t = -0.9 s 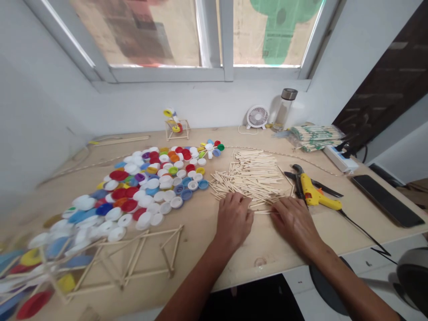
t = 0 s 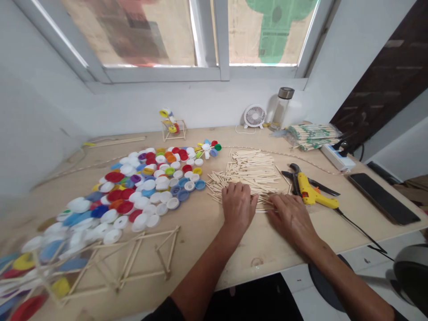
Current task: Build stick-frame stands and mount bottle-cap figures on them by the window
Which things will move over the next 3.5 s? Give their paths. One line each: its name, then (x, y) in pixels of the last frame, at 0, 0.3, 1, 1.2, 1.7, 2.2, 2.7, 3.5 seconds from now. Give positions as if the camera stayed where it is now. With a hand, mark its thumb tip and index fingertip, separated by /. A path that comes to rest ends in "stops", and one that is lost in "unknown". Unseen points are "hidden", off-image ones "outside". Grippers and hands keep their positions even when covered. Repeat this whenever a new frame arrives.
left hand: (256, 197)/(250, 195) (253, 194)/(250, 195) (246, 194)/(247, 198) (240, 195)/(242, 201) (244, 195)/(246, 201) (220, 197)/(224, 201) (251, 200)/(254, 202) (215, 247)/(211, 257)
right hand: (273, 207)/(270, 205) (269, 203)/(264, 193) (267, 199)/(265, 203) (267, 199)/(265, 202) (267, 199)/(266, 204) (267, 198)/(265, 204) (267, 198)/(267, 206) (266, 198)/(264, 202)

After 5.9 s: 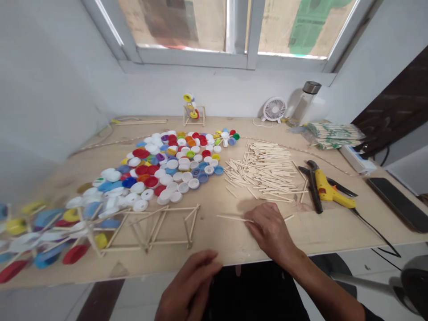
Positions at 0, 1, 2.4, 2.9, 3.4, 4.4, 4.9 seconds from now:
short wooden stick: (234, 218) (250, 228) (237, 220) (240, 222) (243, 224) (243, 249) (239, 237)
left hand: (213, 271)/(223, 256) (244, 242)/(248, 232) (235, 228)/(242, 223) unknown
right hand: (248, 220)/(244, 223) (249, 223)/(249, 235) (240, 219)/(243, 231) unknown

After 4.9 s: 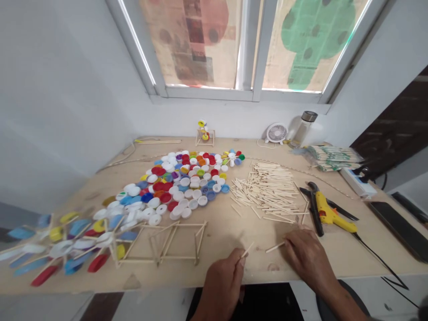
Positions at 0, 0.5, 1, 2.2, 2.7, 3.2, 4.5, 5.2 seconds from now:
short wooden stick: (244, 254) (242, 250) (241, 250) (239, 253) (234, 256) (234, 256) (237, 233) (235, 232)
short wooden stick: (278, 246) (278, 246) (278, 246) (278, 246) (278, 246) (278, 246) (248, 229) (249, 228)
left hand: (244, 259)/(249, 265) (243, 256)/(248, 260) (241, 257)/(248, 256) (239, 258)/(246, 256) (233, 263)/(241, 258) (232, 262)/(241, 256) (235, 240)/(237, 237) (231, 245)/(235, 238)
right hand: (288, 242)/(284, 243) (307, 273)/(303, 277) (292, 229)/(288, 229) (260, 212)/(261, 218) (239, 211)/(240, 214) (251, 195)/(251, 196) (253, 233)/(255, 241) (267, 238)/(266, 239)

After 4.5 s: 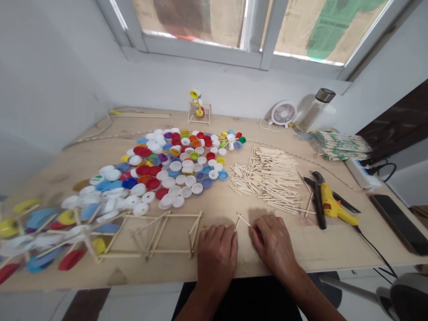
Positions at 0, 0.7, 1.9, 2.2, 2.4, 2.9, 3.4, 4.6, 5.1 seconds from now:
yellow hot glue gun: (332, 204) (332, 204) (332, 204) (329, 201) (328, 201) (346, 211) (263, 235) stops
short wooden stick: (250, 226) (252, 224) (246, 235) stops
right hand: (254, 226)/(255, 234) (269, 232)/(267, 233) (325, 224)/(321, 217) (340, 217)/(337, 201) (335, 213)/(331, 198) (335, 218)/(337, 211) (261, 244)/(263, 243) stops

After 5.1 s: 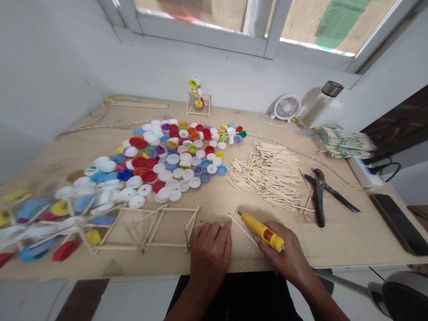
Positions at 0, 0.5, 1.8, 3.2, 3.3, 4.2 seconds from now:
yellow hot glue gun: (263, 233) (262, 232) (263, 234) (336, 201) (332, 200) (331, 203)
right hand: (257, 238)/(263, 241) (256, 238)/(264, 242) (256, 238)/(266, 244) (333, 203)/(336, 202) (331, 203)/(334, 201) (242, 229)/(247, 237)

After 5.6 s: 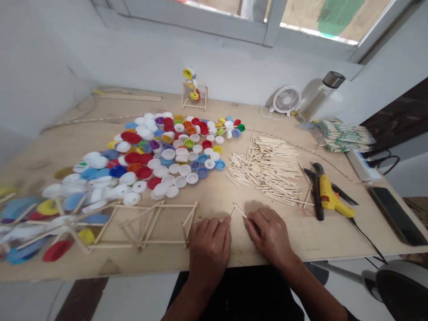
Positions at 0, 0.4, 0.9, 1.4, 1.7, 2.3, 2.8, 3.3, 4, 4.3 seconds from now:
right hand: (248, 219)/(248, 225) (248, 219)/(248, 224) (248, 220)/(249, 226) (248, 219)/(249, 225) (248, 219)/(248, 226) (248, 218)/(250, 227) (247, 218)/(250, 228) (250, 224)/(247, 223) (248, 223)/(240, 217) (249, 223)/(241, 216)

